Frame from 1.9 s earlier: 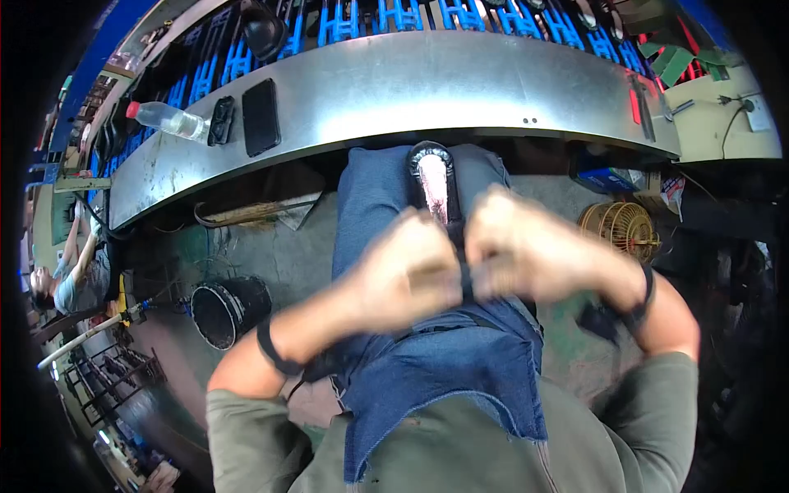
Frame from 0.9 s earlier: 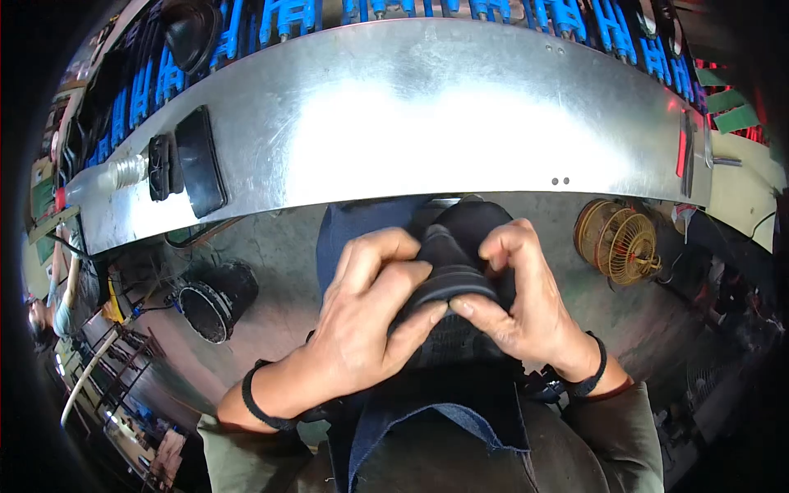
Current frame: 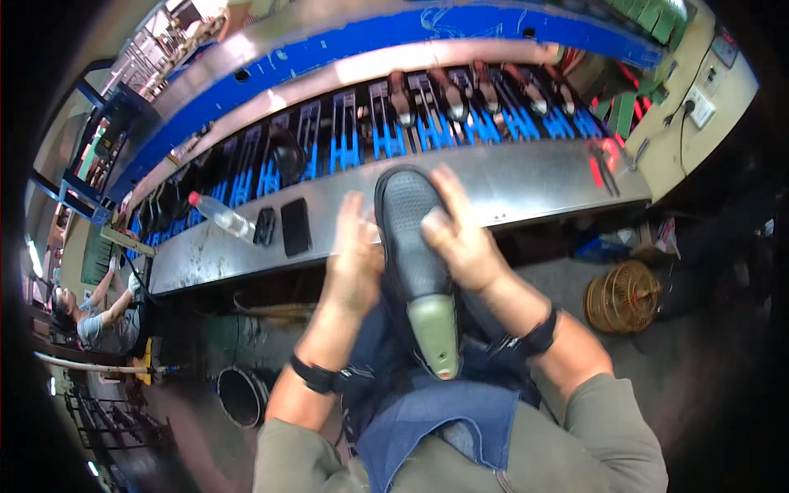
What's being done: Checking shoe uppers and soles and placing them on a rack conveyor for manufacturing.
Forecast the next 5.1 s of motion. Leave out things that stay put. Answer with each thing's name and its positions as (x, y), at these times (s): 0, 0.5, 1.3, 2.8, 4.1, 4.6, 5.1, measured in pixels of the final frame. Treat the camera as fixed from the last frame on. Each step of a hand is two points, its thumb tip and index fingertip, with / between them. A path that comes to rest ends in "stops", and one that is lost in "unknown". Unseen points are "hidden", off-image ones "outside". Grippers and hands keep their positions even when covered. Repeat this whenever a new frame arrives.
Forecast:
black shoe on green last: (417, 265) (425, 301) (330, 166) (322, 139) stops
black shoe upper on last: (402, 99) (402, 99) (402, 99) (514, 288) (468, 362) (470, 358) (480, 361)
black rubber sole: hidden outside hidden (390, 312) (420, 322) (432, 332) (443, 338)
left hand: (374, 223)/(363, 203) (360, 282)/(399, 273) (336, 143)/(310, 144) (440, 361)/(434, 356) (387, 280)/(443, 292) (411, 321)/(455, 304) (422, 332)/(459, 316)
right hand: (425, 224)/(442, 172) (500, 338)/(498, 295) (400, 128)/(412, 109) (490, 224)/(498, 202) (508, 352)/(456, 354) (503, 355)/(461, 354) (505, 359)/(466, 358)

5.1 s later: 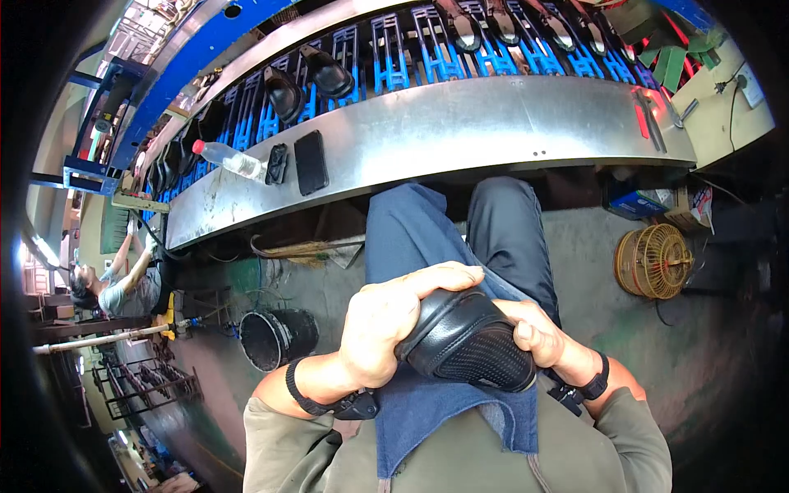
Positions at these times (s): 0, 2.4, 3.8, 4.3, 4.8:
black shoe upper on last: (473, 345) (395, 325) (443, 205) (454, 162) (460, 144)
black rubber sole: (432, 313) (418, 265) (453, 279) (474, 225) (464, 190)
left hand: (403, 306)/(462, 278) (356, 287)/(429, 246) (456, 306)/(459, 294) (461, 254)/(453, 222) (453, 189)/(447, 172)
right hand: (512, 332)/(471, 319) (430, 284)/(395, 231) (470, 292)/(473, 278) (477, 237)/(482, 206) (467, 194)/(481, 166)

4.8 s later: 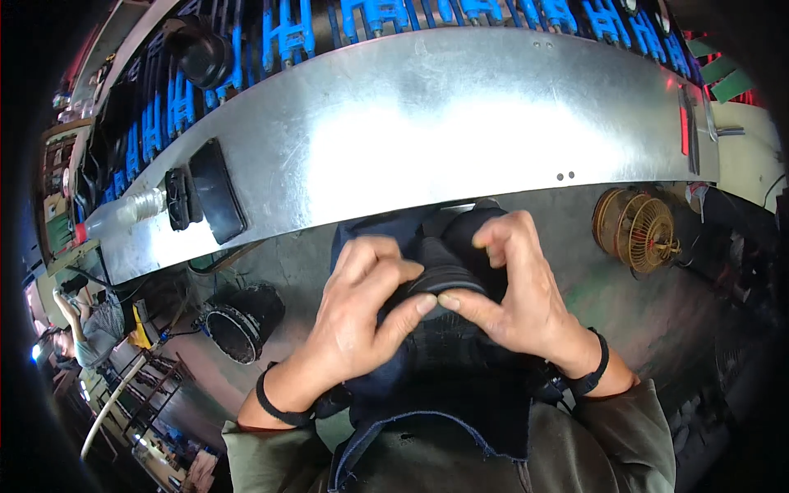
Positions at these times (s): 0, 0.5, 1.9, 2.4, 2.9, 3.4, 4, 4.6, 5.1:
black shoe upper on last: (444, 265) (440, 480) (525, 310) (276, 36) (244, 16) stops
black rubber sole: (444, 302) (437, 460) hidden hidden hidden hidden hidden hidden hidden
black shoe upper on last: outside outside outside outside (553, 82) (569, 101) (561, 402) (544, 370) (540, 403)
black rubber sole: hidden hidden hidden hidden hidden hidden (394, 348) (393, 402) (438, 463)
left hand: (425, 300)/(415, 266) (404, 452)/(428, 361) (512, 345)/(498, 290) (287, 15)/(249, 4) outside unknown
right hand: (447, 299)/(472, 252) (471, 446)/(421, 389) (591, 230)/(551, 219) outside (570, 165)/(601, 122) (563, 167)/(600, 137) (594, 342)/(596, 304) (581, 368)/(523, 339) (583, 395)/(529, 353)

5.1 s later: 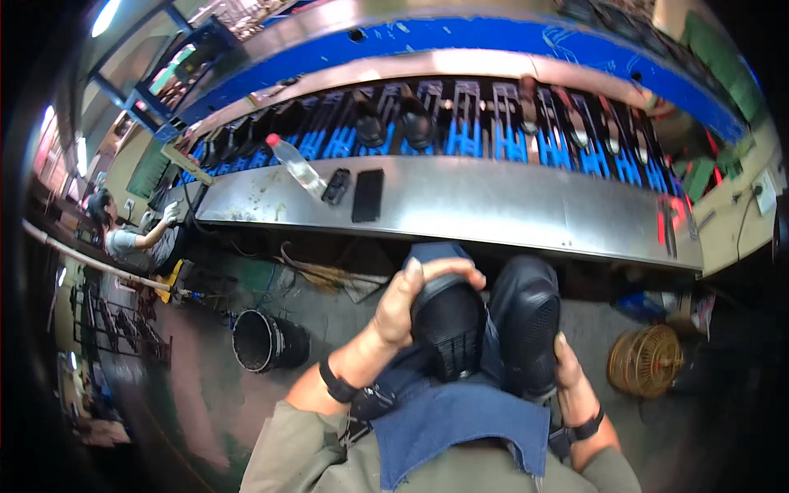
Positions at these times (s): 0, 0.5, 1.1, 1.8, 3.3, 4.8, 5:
black shoe upper on last: (528, 327) (528, 361) (541, 349) (546, 348) (572, 295) (420, 357) (432, 367)
black rubber sole: (449, 327) (485, 328) (486, 328) (500, 326) (518, 268) (465, 297) (483, 312)
left hand: (406, 259)/(470, 272) (479, 309)/(520, 300) (482, 317)/(521, 305) (500, 379)/(516, 306) (547, 329)/(511, 246) (465, 303)/(444, 253) (440, 288)/(465, 262)
right hand: (561, 331)/(523, 320) (545, 367)/(492, 342) (538, 361)/(492, 341) (543, 356)/(497, 339) (567, 301)/(528, 285) (460, 335)/(466, 279) (493, 384)/(499, 335)

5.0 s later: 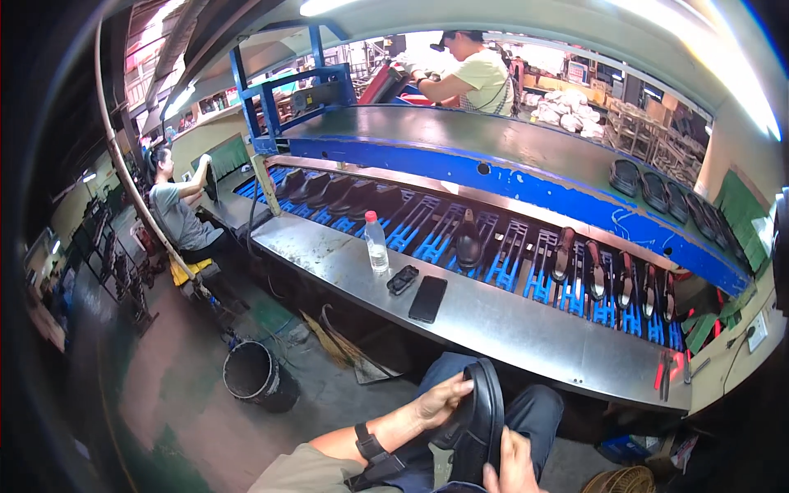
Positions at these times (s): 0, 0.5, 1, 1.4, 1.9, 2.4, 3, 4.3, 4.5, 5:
black shoe upper on last: (471, 425) (509, 431) (532, 371) (528, 380) (539, 361) (554, 384) (531, 390) (502, 276) (505, 251) (505, 251)
black rubber sole: (493, 413) (528, 419) (510, 419) (518, 423) (534, 383) (539, 410) (530, 354) hidden hidden hidden
black shoe upper on last: (563, 254) (563, 254) (563, 254) (563, 254) (563, 254) (563, 254) (563, 254) (568, 272) (569, 275) (576, 350)
left hand: (469, 384)/(489, 372) (485, 397)/(475, 398) (524, 394)/(519, 397) (502, 445)/(512, 434) (528, 384)/(526, 378) (523, 400)/(527, 386) (514, 374)/(521, 361) (503, 265)/(489, 251) (530, 285)/(534, 263) (633, 199)/(627, 189)
right hand: (485, 470)/(506, 427) (508, 419)/(533, 372) (532, 393)/(528, 400) (526, 450)/(534, 432) (533, 389)/(546, 378) (554, 395)/(542, 380) (531, 385)/(560, 355) (535, 279)/(546, 271) (578, 285)/(578, 277) (569, 399)/(591, 374)

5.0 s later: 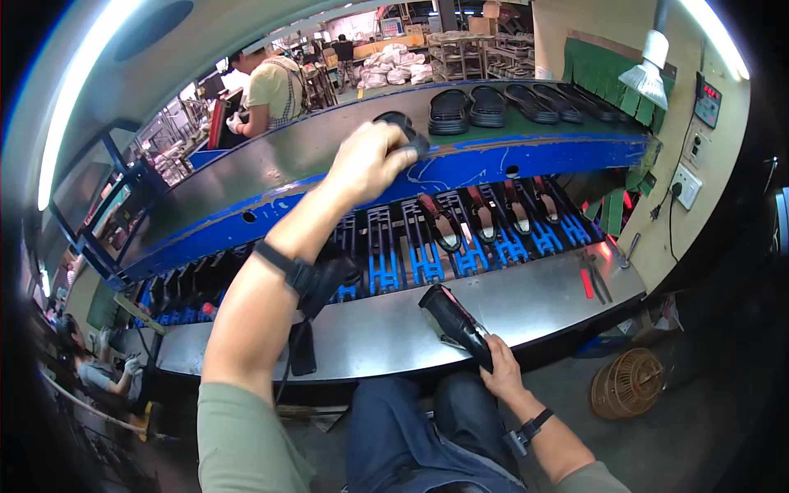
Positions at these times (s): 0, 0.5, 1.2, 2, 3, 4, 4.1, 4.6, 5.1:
black shoe upper on last: (457, 324) (483, 435) (484, 432) (447, 470) (437, 487) (455, 472) (478, 459) stops
black rubber sole: (402, 133) (389, 428) (387, 453) (389, 456) (403, 469) (426, 450) (450, 434) (473, 416) (473, 415)
left hand: (410, 158)/(399, 149) (423, 463)/(419, 454) (319, 408)/(370, 409) (358, 438)/(394, 429) (390, 468)/(426, 447) (454, 483)/(419, 431) (468, 481)/(437, 425) (454, 463)/(458, 408) (445, 450)/(463, 411)
right hand: (483, 368)/(489, 337) (480, 385)/(483, 368) (521, 404)/(474, 422) (481, 463)/(438, 459) (467, 484)/(436, 471) (491, 463)/(451, 461) (510, 442)/(464, 442) (518, 427)/(470, 426) (517, 432)/(471, 432)

